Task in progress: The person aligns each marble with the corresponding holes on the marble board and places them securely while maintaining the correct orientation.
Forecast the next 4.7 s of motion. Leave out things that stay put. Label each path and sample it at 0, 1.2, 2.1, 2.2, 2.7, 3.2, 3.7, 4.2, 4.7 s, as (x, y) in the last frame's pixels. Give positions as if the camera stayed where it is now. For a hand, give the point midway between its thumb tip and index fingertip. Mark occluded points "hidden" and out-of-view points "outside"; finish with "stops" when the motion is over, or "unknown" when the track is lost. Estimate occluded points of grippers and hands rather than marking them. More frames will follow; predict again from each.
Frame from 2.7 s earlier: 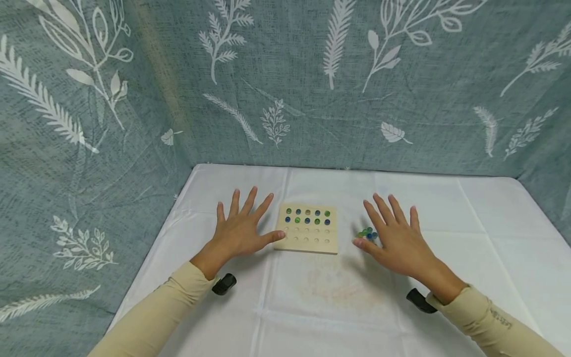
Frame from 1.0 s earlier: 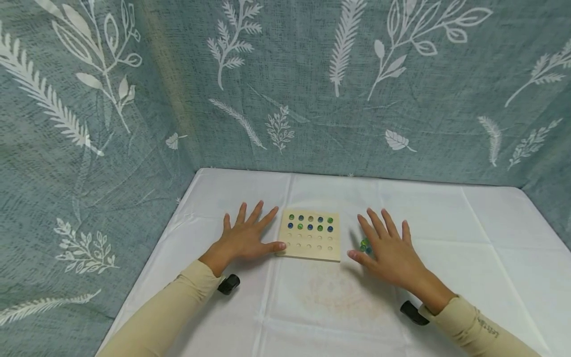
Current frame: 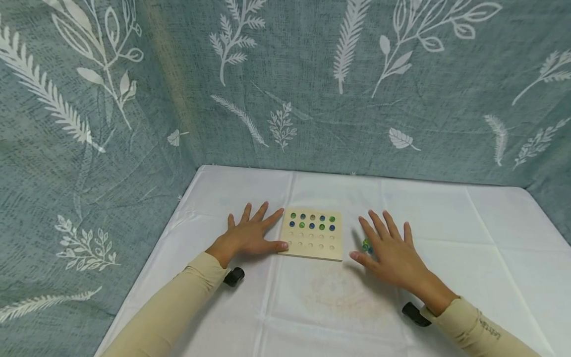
right hand: (343, 233) (353, 235) (364, 238) (364, 237) (365, 235) (367, 232) (365, 231) stops

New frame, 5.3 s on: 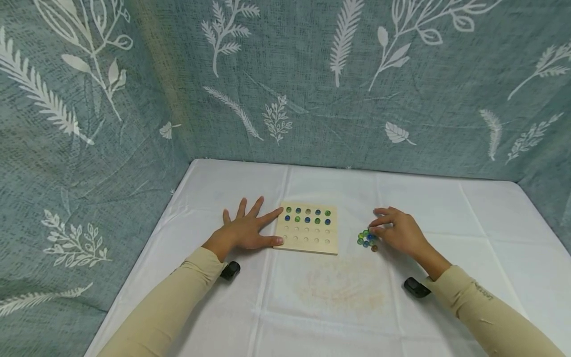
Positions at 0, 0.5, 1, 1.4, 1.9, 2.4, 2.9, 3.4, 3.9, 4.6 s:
green glass marble: (369, 230) (369, 230) (369, 230) (369, 230) (368, 224) (367, 222) (363, 221) (359, 222) (355, 221) (351, 220)
right hand: (356, 226) (357, 227) (356, 228) (355, 227) (353, 222) (352, 219) (348, 218) (344, 219) (341, 220) (337, 219)

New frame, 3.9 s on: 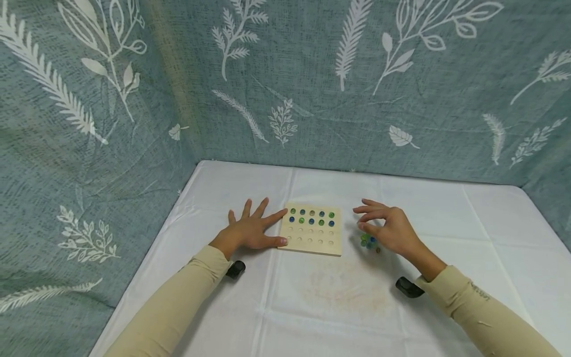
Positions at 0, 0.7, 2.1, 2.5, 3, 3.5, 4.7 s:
green glass marble: (359, 223) (355, 222) (345, 222) (341, 223) (337, 224) (332, 223) (318, 222)
right hand: (345, 222) (341, 220) (331, 221) (328, 222) (322, 223) (318, 222) (304, 219)

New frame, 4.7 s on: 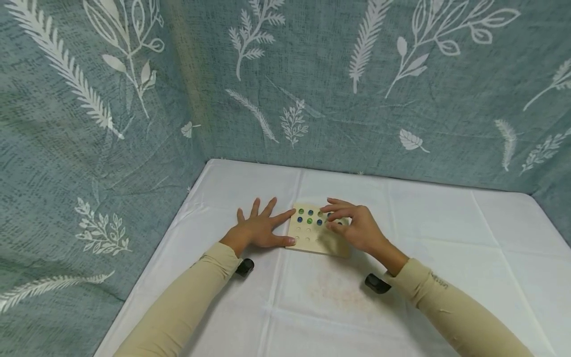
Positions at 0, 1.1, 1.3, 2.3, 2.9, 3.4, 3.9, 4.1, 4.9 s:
green glass marble: (327, 223) (320, 224) (318, 224) (311, 222) (307, 223) (315, 223) (316, 228) stops
right hand: (312, 221) (305, 221) (303, 221) (298, 221) (294, 222) (301, 223) (303, 226) (303, 226) (303, 231)

